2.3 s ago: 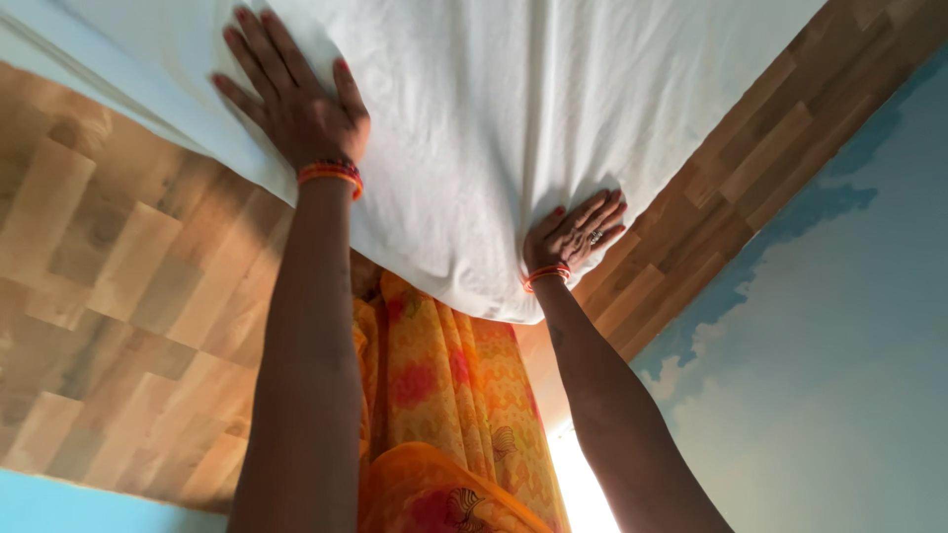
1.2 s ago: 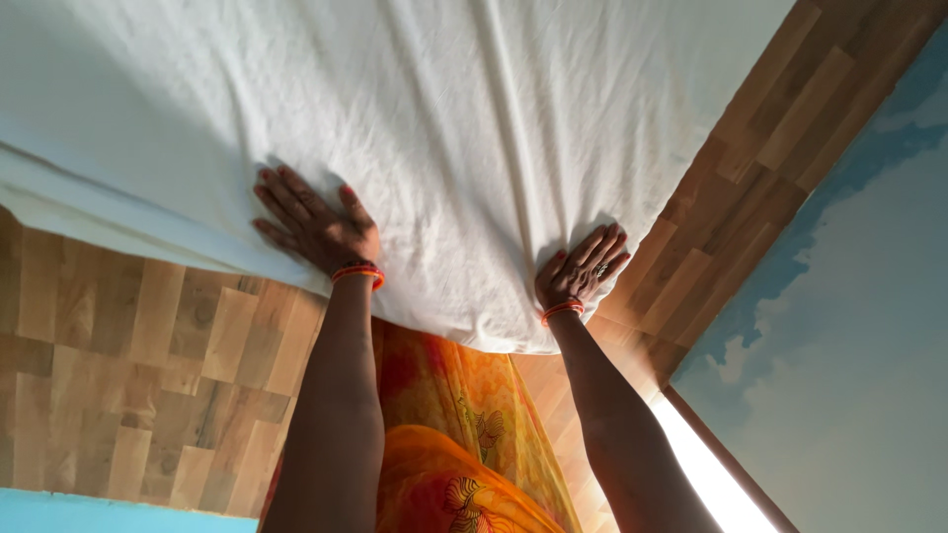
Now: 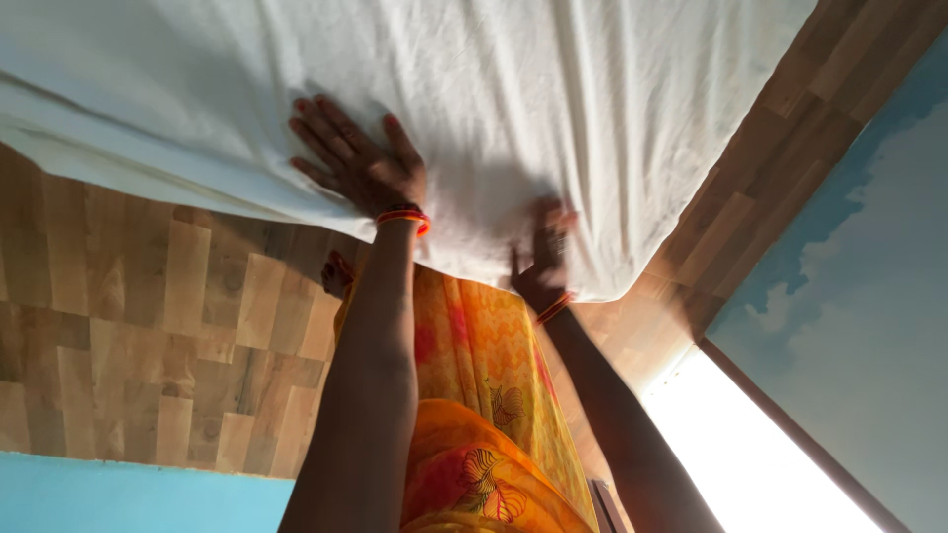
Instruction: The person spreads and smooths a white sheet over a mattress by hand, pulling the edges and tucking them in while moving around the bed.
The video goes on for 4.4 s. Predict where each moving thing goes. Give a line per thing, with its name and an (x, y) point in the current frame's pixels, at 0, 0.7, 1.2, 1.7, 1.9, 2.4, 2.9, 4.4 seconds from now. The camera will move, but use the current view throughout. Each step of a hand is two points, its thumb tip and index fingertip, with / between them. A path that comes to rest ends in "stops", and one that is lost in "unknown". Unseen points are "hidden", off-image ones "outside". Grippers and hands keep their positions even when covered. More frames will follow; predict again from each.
white bed sheet: (444, 118) (400, 156) (397, 159) (408, 147) (394, 116) (371, 60) (349, 24) outside
left hand: (384, 113)/(313, 96) (243, 213)/(228, 204) (260, 278)/(260, 284) (392, 206)/(362, 167) (439, 190)/(427, 138) (238, 29)/outside (235, 31)/outside (243, 42)/outside
right hand: (513, 247)/(541, 208) (463, 265)/(459, 234) (450, 254)/(473, 220) (489, 157)/(534, 125) (482, 161)/(528, 128) (486, 166)/(532, 128) (485, 170)/(531, 129) (492, 174)/(534, 137)

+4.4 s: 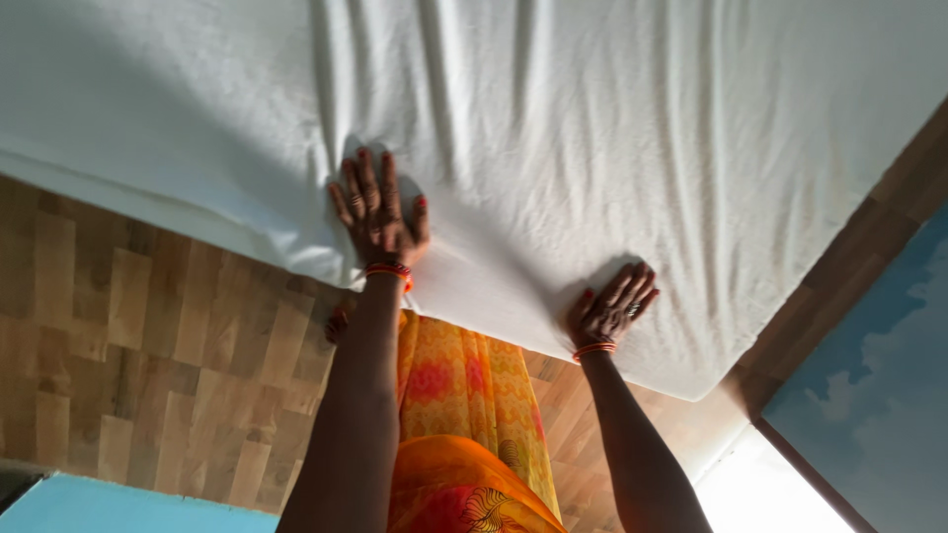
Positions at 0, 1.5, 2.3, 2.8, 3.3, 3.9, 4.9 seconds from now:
white bed sheet: (474, 155) (379, 215) (405, 210) (404, 190) (367, 151) (373, 129) (366, 143)
left hand: (419, 194)/(384, 151) (265, 263)/(259, 248) (263, 289)/(252, 289) (370, 219)/(365, 161) (281, 134)/(249, 70) stops
right hand: (594, 288)/(636, 264) (464, 235)/(502, 213) (462, 235)/(502, 214) (463, 238)/(504, 216) (459, 242)/(503, 219) stops

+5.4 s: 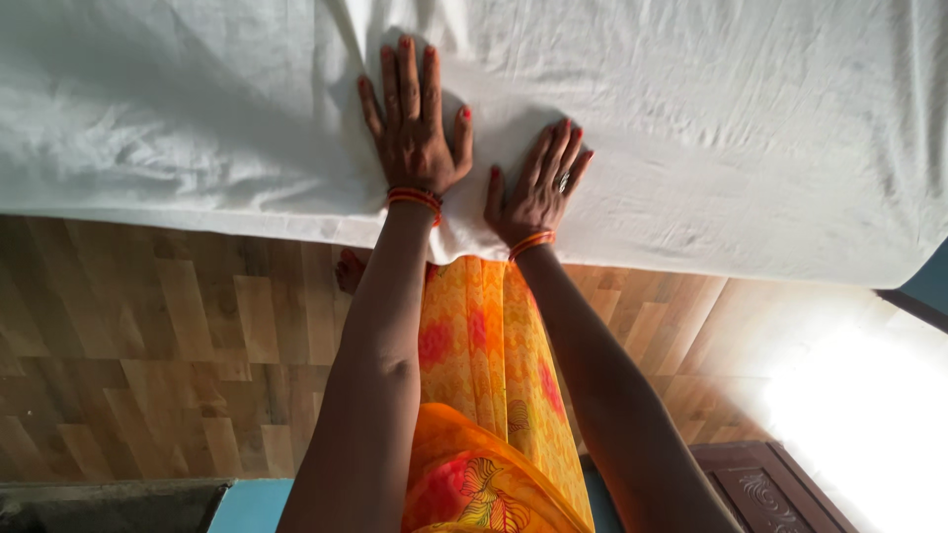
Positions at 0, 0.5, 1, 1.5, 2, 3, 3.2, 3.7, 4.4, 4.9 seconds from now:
white bed sheet: (496, 118) (447, 157) (439, 163) (448, 123) (409, 79) (420, 62) (437, 71) (415, 92) (358, 124) (275, 145)
left hand: (464, 107)/(429, 46) (358, 248)/(360, 231) (350, 264)/(345, 257) (472, 219)/(466, 169) (333, 101)/(294, 29) (335, 103)/(304, 35) (334, 102)/(303, 35) (335, 101)/(304, 34) (329, 116)/(290, 49) (210, 242)/(202, 228)
right hand: (497, 169)/(556, 126) (506, 164)/(561, 124) (506, 163)/(559, 123) (505, 165)/(560, 122) (507, 169)/(562, 126) (504, 169)/(560, 128) (506, 172)/(561, 130) (509, 172)/(563, 129) (388, 156)/(435, 114) (390, 152)/(433, 112)

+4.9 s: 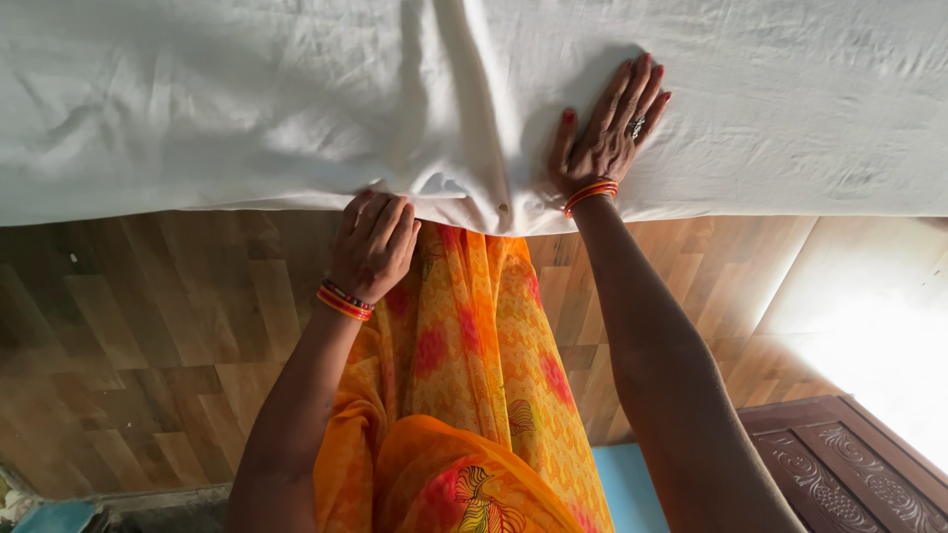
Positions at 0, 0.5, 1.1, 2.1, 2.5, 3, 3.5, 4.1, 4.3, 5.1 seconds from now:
white bed sheet: (474, 111) (465, 117) (474, 96) (433, 26) (437, 22) (425, 53) (394, 95) (325, 96) (294, 104) (306, 119)
left hand: (414, 218)/(408, 204) (416, 224)/(409, 223) (554, 179)/(548, 121) (284, 53)/outside (322, 60)/outside (310, 56)/outside (308, 56)/outside (288, 97)/(248, 39) (291, 209)/(267, 177) (269, 224)/(264, 223)
right hand: (573, 110)/(635, 60) (575, 107)/(636, 60) (573, 106)/(637, 61) (573, 113)/(635, 66) (573, 114)/(634, 67) (572, 116)/(635, 68) (438, 135)/(497, 69) (379, 117)/(421, 39) (380, 112)/(418, 36) (453, 96)/(486, 36)

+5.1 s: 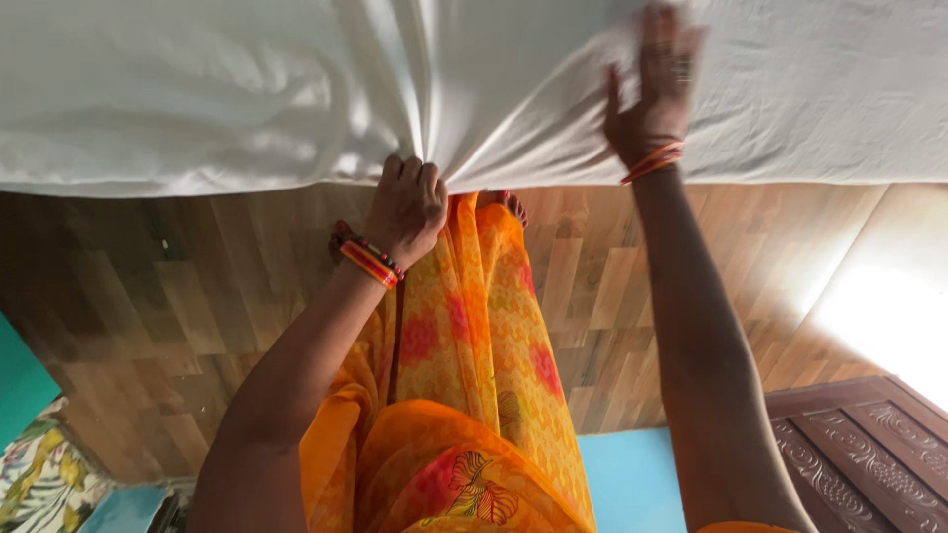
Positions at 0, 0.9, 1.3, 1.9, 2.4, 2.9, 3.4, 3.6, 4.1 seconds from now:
white bed sheet: (474, 92) (453, 100) (452, 88) (423, 78) (410, 85) (417, 63) (405, 17) outside outside
left hand: (435, 195)/(428, 195) (333, 163)/(324, 163) (288, 163)/(272, 129) (257, 138)/(242, 136) (256, 163)/(253, 161) (335, 135)/(324, 95) outside outside outside
right hand: (610, 67)/(656, 6) (648, 52)/(707, 20) (547, 62)/(612, 23) (552, 63)/(614, 23) unknown

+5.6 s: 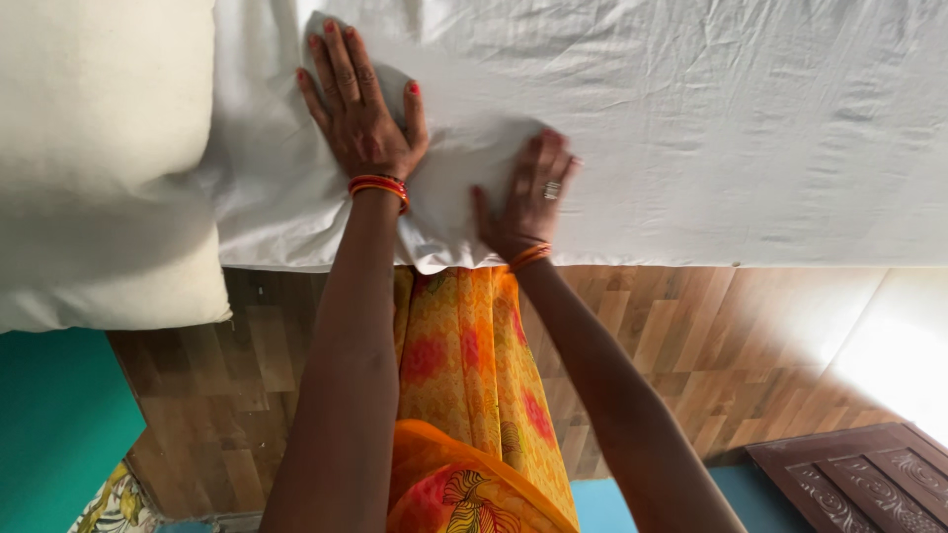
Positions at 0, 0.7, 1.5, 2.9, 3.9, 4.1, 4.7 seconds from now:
white bed sheet: (585, 126) (565, 171) (500, 169) (622, 8) outside outside outside
left hand: (410, 80)/(346, 29) (317, 266)/(307, 238) (323, 269)/(321, 260) (298, 76)/(225, 26) (390, 15)/outside outside outside
right hand: (493, 181)/(554, 139) (472, 184)/(519, 129) (497, 182)/(542, 144) (629, 52)/(692, 14) (624, 57)/(690, 15) stops

